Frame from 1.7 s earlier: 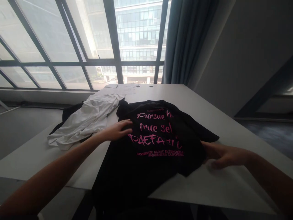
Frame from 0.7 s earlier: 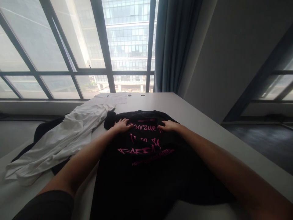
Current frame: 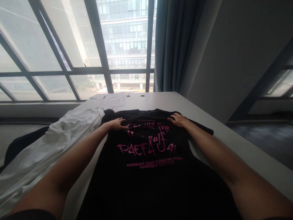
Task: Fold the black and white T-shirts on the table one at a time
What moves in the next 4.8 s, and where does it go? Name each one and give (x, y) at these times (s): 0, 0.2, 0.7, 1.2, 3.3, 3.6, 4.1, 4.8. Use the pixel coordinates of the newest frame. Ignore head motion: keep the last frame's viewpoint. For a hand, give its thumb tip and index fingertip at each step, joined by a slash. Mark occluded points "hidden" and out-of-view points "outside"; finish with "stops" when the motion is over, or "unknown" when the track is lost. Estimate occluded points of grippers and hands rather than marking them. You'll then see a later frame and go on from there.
left hand: (128, 129)/(125, 120) (125, 121)/(120, 121) unknown
right hand: (168, 119)/(171, 116) (172, 115)/(176, 111) (174, 103)/(175, 101) (181, 122)/(184, 118) (187, 118)/(186, 118) (194, 113)/(190, 112) (190, 118)/(189, 119) (182, 110)/(184, 108)

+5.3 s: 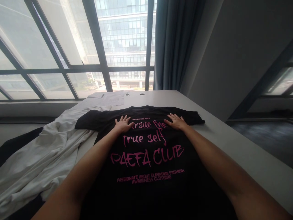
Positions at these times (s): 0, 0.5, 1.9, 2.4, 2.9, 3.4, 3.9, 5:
black T-shirt with pink lettering: (146, 159) (148, 159) (145, 156) (145, 155) (148, 156) (148, 156) (149, 158) (156, 161)
left hand: (134, 123)/(130, 118) (126, 117)/(123, 114) (92, 117)/(86, 117) unknown
right hand: (165, 120)/(168, 116) (162, 118)/(165, 113) (194, 119)/(199, 119) (194, 115)/(198, 114) (192, 116)/(196, 114) (192, 117)/(195, 114) (178, 112)/(180, 110) (147, 117)/(150, 112)

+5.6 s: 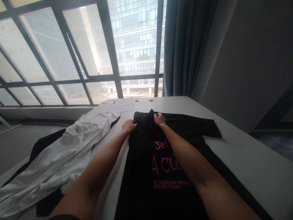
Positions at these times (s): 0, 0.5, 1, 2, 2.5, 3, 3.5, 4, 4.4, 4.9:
black T-shirt with pink lettering: (164, 166) (161, 166) (161, 166) (161, 166) (162, 171) (164, 165) (162, 165) (161, 164) (159, 165) (158, 166)
left hand: (137, 124)/(134, 123) (131, 119)/(127, 121) (131, 117)/(130, 117) outside (137, 219)/(136, 202) (151, 138)/(151, 139) (130, 120)/(129, 122) (136, 118)/(134, 116) (136, 119)/(138, 114) (132, 114)/(130, 111)
right hand: (155, 115)/(155, 116) (154, 121)/(156, 117) (153, 119)/(156, 114) (149, 123)/(154, 118) unknown

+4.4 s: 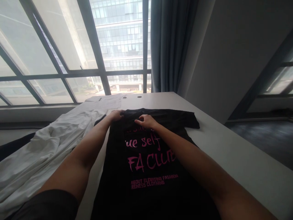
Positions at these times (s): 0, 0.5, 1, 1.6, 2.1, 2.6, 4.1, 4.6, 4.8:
black T-shirt with pink lettering: (147, 161) (146, 163) (148, 163) (146, 162) (154, 161) (156, 159) (147, 163) (150, 186) (147, 196)
left hand: (123, 116)/(125, 112) (119, 111)/(117, 108) (128, 148)/(123, 134) stops
right hand: (136, 121)/(139, 120) (135, 125)/(137, 122) (134, 125)/(134, 125) (134, 114)/(135, 112) (175, 114)/(182, 113) (183, 106)/(184, 103) (165, 129)/(165, 127) (210, 189)/(208, 187) (194, 185)/(191, 182)

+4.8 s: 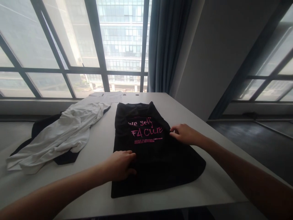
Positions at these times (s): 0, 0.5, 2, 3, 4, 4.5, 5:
black T-shirt with pink lettering: (146, 141) (144, 141) (140, 138) stops
left hand: (134, 173)/(133, 166) (138, 148)/(133, 149) (129, 108)/(127, 105) (140, 108)/(139, 107) (130, 99)/(129, 99) (133, 108)/(131, 108) (141, 97)/(139, 94)
right hand: (169, 135)/(169, 136) (154, 136)/(150, 129) (152, 145)/(151, 142) (153, 146)/(151, 144) (153, 146)/(151, 144) (152, 144)/(151, 142) (140, 104)/(142, 99)

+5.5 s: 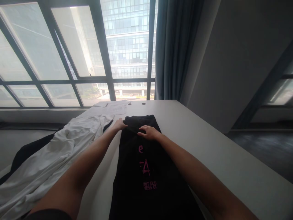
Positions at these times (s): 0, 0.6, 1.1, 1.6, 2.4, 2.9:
black T-shirt with pink lettering: (146, 167) (145, 169) (144, 174) (146, 172) stops
left hand: (128, 124)/(123, 119) (129, 120)/(129, 119) (126, 116)/(124, 115) unknown
right hand: (138, 133)/(139, 129) (145, 125)/(148, 126) (156, 120)/(156, 118) (141, 125)/(142, 121) (144, 130)/(145, 129) (141, 130)/(141, 130)

